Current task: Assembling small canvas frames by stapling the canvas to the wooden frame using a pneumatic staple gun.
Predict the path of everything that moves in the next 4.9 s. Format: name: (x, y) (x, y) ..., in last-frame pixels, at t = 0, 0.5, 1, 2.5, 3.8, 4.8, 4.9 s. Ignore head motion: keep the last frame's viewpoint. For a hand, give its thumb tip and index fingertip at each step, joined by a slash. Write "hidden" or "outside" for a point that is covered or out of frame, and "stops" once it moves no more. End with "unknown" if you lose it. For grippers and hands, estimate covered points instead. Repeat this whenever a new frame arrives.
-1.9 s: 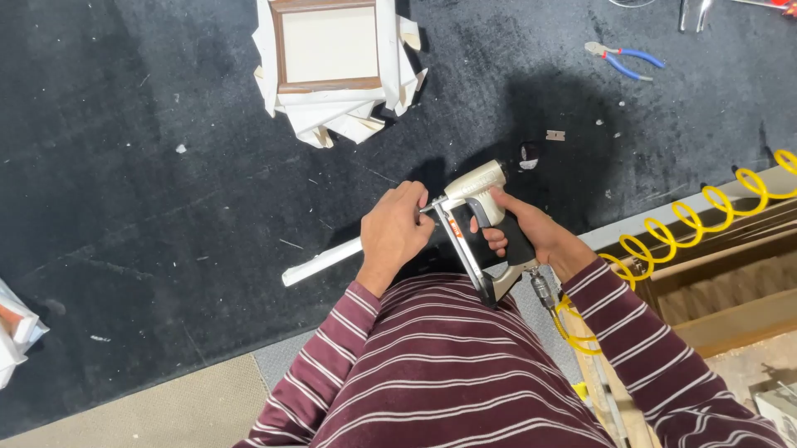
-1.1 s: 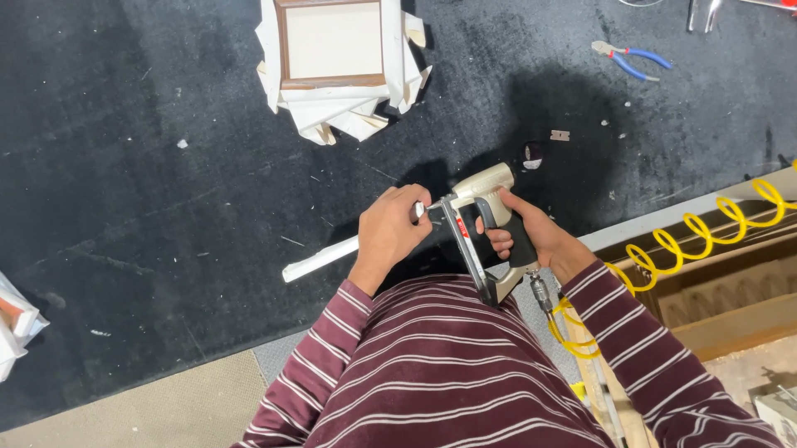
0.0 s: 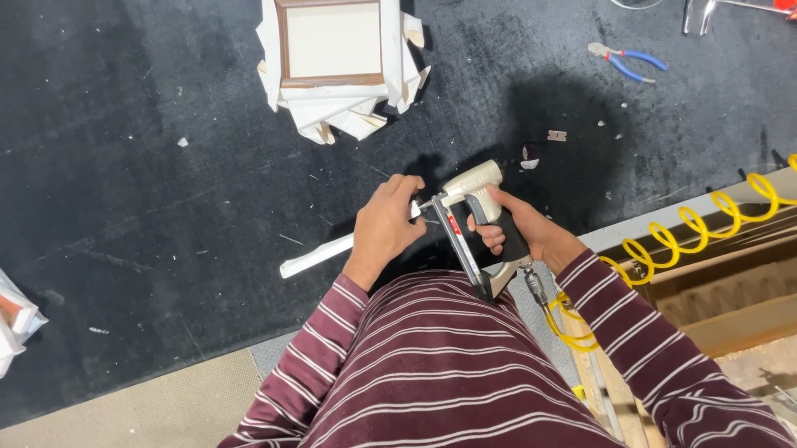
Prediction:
pneumatic staple gun: (483, 223) (509, 164) (508, 175) (508, 175) (501, 243) (496, 249) (495, 245)
small canvas on wooden frame: (350, 241) (390, 227) (363, 242) (367, 243) (367, 248) (366, 245) (363, 241)
left hand: (421, 220)/(422, 189) (364, 246)/(364, 228) (305, 259)/(340, 246) (436, 226)/(427, 230) (427, 234)/(435, 224) (428, 229)/(432, 211) (432, 223)/(424, 208)
right hand: (488, 182)/(476, 226) (489, 179)/(512, 154) (450, 185)/(445, 199) (432, 222)/(425, 215) (520, 211)/(492, 248) (509, 210)/(494, 254) (512, 207)/(489, 246)

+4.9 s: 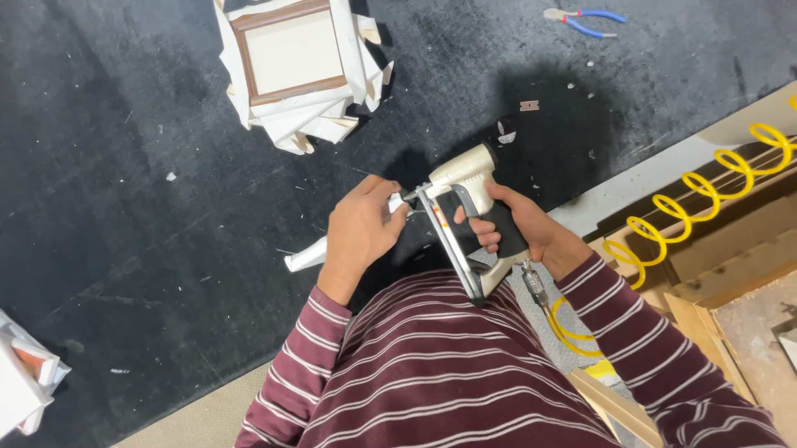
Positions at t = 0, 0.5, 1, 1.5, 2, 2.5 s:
pneumatic staple gun: (473, 217) (504, 139) (488, 150) stops
small canvas on wooden frame: (345, 234) (317, 253) (295, 289) (308, 301) (189, 348) outside
left hand: (408, 205)/(400, 193) (278, 245)/(304, 231) (222, 336)/(251, 314) (228, 361)/(253, 340) (98, 413)/(129, 389) (80, 440)/(101, 438)
right hand: (486, 177)/(470, 219) (481, 148)/(506, 131) (414, 179)/(409, 162) (345, 232)/(338, 232) (190, 264)/(194, 265) outside

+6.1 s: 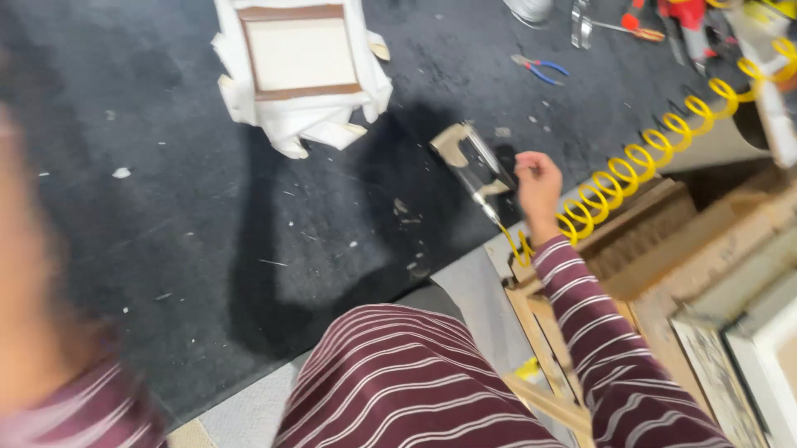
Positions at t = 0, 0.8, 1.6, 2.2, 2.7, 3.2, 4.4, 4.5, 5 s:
small canvas on wooden frame with loose edges: (299, 53) (317, 92) (272, 284) (271, 282) (271, 286) (273, 287) (271, 283) stops
small razor blade: (503, 132) hidden (411, 262) (397, 278) (357, 268) (353, 264) (350, 268) (349, 269) (344, 279)
left hand: (4, 132)/outside (316, 161)/(322, 141) (329, 275)/(316, 254) (349, 267)/(348, 270) (351, 265)/(347, 265) (348, 261)/(344, 263) stops
right hand: (522, 167)/(519, 157) (504, 128)/(502, 125) (412, 270)/(407, 253) (398, 286)/(394, 270) (360, 274)/(360, 264) (354, 268)/(354, 258) (349, 273)/(348, 267) (347, 277)/(346, 270) (344, 283)/(342, 277)

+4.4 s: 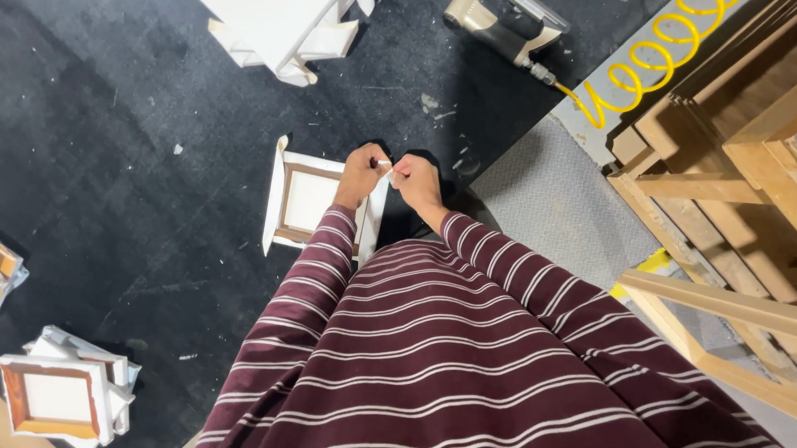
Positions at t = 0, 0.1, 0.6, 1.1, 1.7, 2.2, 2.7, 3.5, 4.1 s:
small canvas on wooden frame with loose edges: (320, 203) (319, 202) (318, 201) (318, 201) (327, 192) (328, 188) (328, 185) (338, 184) (372, 181)
small razor blade: (392, 172) (392, 173) (391, 184) (383, 199) (389, 189) (393, 203) (396, 216) (447, 186) (455, 185)
left hand: (386, 166)/(388, 166) (387, 165)/(388, 166) (389, 163)/(388, 164) (390, 159)/(387, 160) (383, 130)/(374, 136) (379, 120)/(370, 127) (372, 115)/(371, 114) (413, 209)/(411, 211) (454, 178)/(449, 180)
right hand: (393, 178)/(391, 172) (394, 182)/(392, 176) (393, 190)/(390, 185) (387, 196)/(380, 195) (392, 188)/(386, 187) (397, 206)/(392, 207) (399, 217)/(401, 224) (453, 192)/(451, 184) (456, 191)/(461, 182)

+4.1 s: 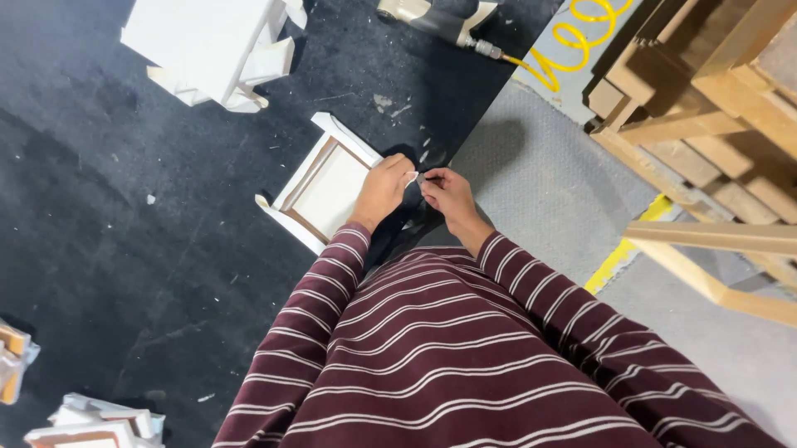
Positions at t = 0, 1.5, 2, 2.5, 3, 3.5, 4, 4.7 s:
small razor blade: (421, 179) (413, 168) (410, 176) (407, 174) (406, 175) (404, 176) (394, 180) (393, 153)
left hand: (416, 173)/(413, 176) (414, 165)/(414, 170) (413, 170)/(410, 174) (410, 165)/(408, 169) (403, 173)/(400, 170) (402, 173)/(400, 171) (387, 162)/(396, 163) (379, 134)/(379, 132)
right hand: (423, 185)/(426, 175) (411, 170)/(414, 161) (411, 181)/(413, 171) (407, 178)/(409, 170) (407, 181)/(410, 175) (404, 182)/(406, 178) (392, 188)/(393, 181) (397, 164)/(391, 160)

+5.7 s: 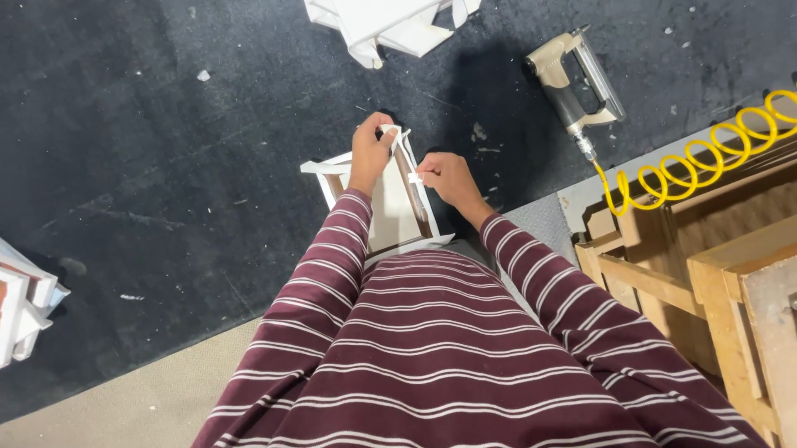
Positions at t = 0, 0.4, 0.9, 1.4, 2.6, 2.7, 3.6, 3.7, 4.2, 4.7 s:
small razor blade: (415, 177) (423, 204) (438, 229) (441, 237) (462, 234) stops
left hand: (394, 128)/(393, 128) (392, 125)/(392, 125) (390, 125)/(391, 128) (384, 126)/(386, 129) (456, 233)/(457, 229) (459, 233)/(457, 229) (452, 231)/(450, 231) (452, 230)/(451, 230) (451, 230)/(448, 227) (449, 229)/(446, 226)
right hand: (420, 176)/(416, 173) (430, 206)/(426, 203) (439, 229)/(438, 232) (444, 237)/(441, 241) (464, 239)/(468, 229) (459, 241)/(462, 229) stops

